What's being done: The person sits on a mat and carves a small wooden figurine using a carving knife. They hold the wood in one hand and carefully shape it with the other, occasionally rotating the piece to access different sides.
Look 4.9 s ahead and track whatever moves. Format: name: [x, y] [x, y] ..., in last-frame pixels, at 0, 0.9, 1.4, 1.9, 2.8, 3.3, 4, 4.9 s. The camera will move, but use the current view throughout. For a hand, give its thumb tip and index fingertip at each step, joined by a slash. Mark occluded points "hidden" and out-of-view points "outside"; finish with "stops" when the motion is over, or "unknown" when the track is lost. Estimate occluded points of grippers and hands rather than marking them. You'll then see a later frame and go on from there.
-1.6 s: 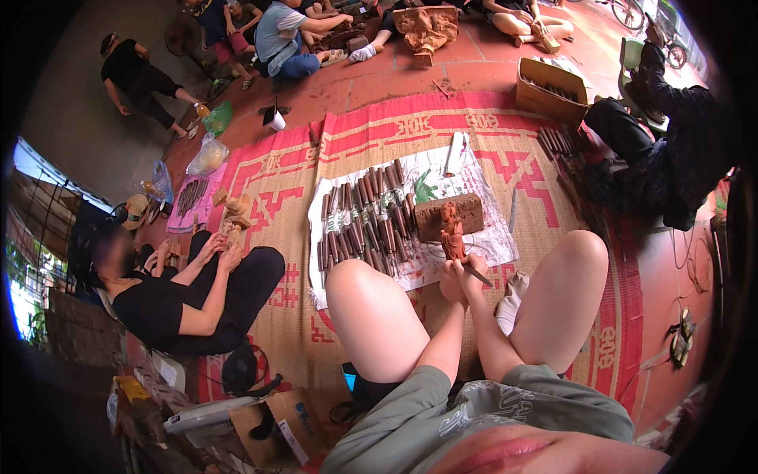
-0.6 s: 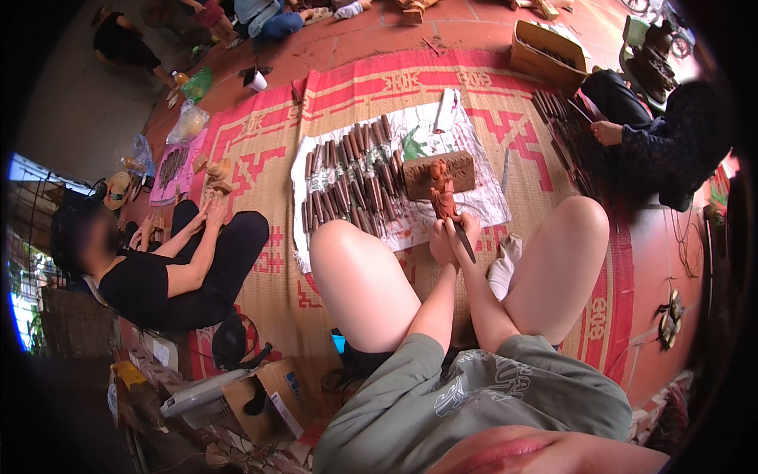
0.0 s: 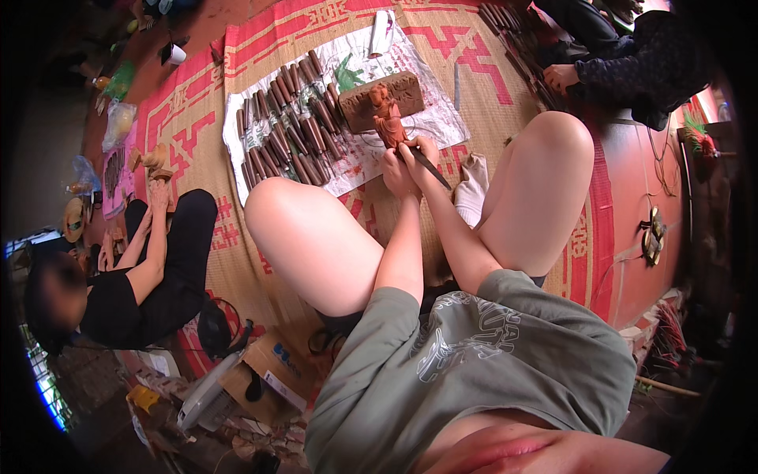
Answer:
dark flat carving knife: [429, 166] [437, 164] [435, 165] [438, 161] [440, 159] [445, 159] stops

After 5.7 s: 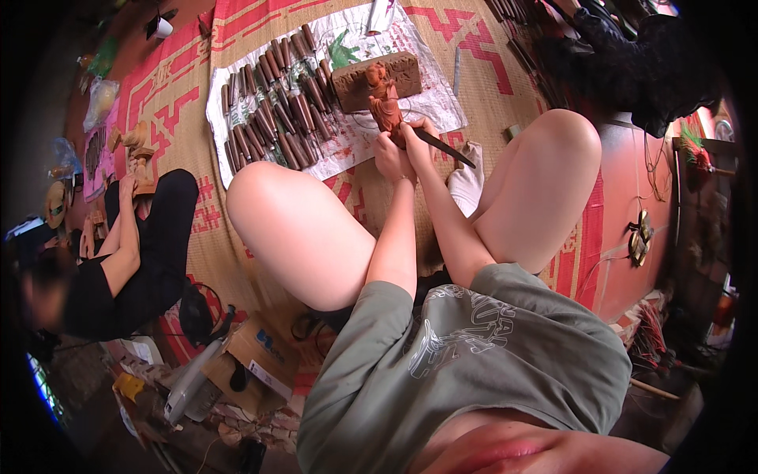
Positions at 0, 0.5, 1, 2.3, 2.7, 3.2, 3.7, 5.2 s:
reddish wooden figurine: [385, 102] [385, 100] [381, 117] [409, 134] [393, 114] [386, 109] [380, 106] [381, 103]
dark flat carving knife: [442, 146] [421, 135] [439, 124] [470, 165] [431, 154] [429, 154] [425, 137] [420, 145]
left hand: [398, 136]/[386, 134] [397, 132]/[382, 130] [404, 143]/[379, 136] [456, 181]/[448, 157] [449, 165]/[439, 144] [421, 160]/[390, 141] [407, 144]/[366, 138] [409, 138]/[371, 129]
right hand: [403, 125]/[408, 130] [401, 129]/[406, 132] [377, 118]/[394, 113] [411, 160]/[416, 154] [404, 146]/[409, 139] [404, 143]/[411, 137] [401, 124]/[404, 121] [399, 132]/[404, 127]

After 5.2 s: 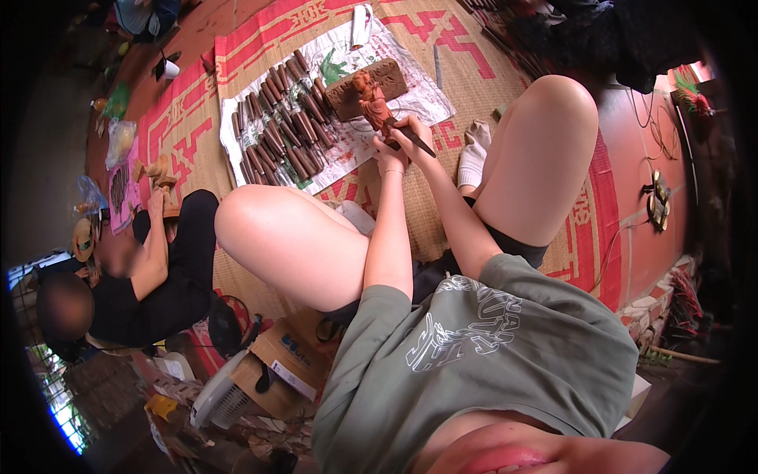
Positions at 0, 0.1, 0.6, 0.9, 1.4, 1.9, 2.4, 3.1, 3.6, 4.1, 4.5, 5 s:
dark flat carving knife: [415, 139] [417, 139] [418, 136] [415, 133] [413, 127] [629, 116] [470, 144] [418, 141] [433, 146] [417, 146] [424, 143] [417, 147]
left hand: [406, 136]/[371, 135] [407, 136]/[372, 135] [411, 139]/[372, 136] [409, 139]/[372, 135] [409, 141]/[371, 136] [405, 136]/[371, 130] [399, 134]/[368, 137] [409, 150]/[379, 152] [412, 146]/[384, 147] [408, 149]/[383, 151] [412, 147]/[390, 148] [410, 149]/[390, 151]
right hand: [393, 130]/[397, 125] [394, 129]/[398, 126] [394, 130]/[399, 129] [395, 130]/[399, 128] [397, 125]/[401, 125] [612, 70]/[606, 55] [472, 126]/[469, 122] [406, 149]/[419, 143] [397, 157]/[400, 146] [380, 157]/[376, 151] [386, 153]/[395, 146] [383, 155]/[393, 151]

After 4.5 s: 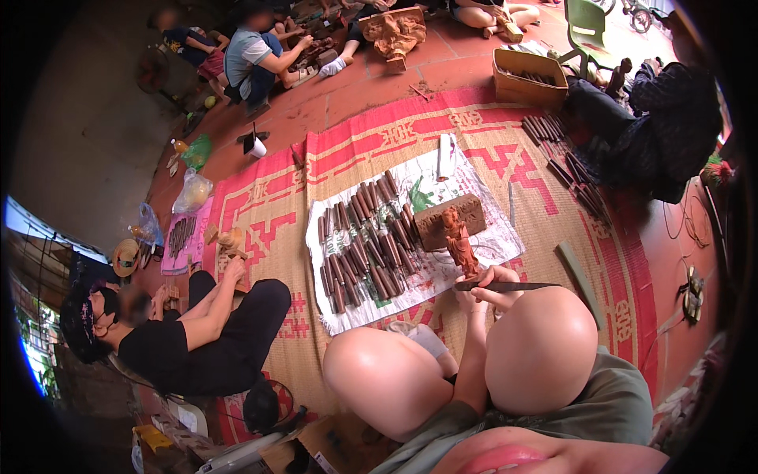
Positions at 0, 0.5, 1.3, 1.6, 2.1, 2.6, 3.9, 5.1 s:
right hand: [473, 293]/[481, 288] [468, 293]/[476, 290] [481, 278]/[487, 278] [475, 272]/[482, 271] [475, 277]/[483, 274] stops

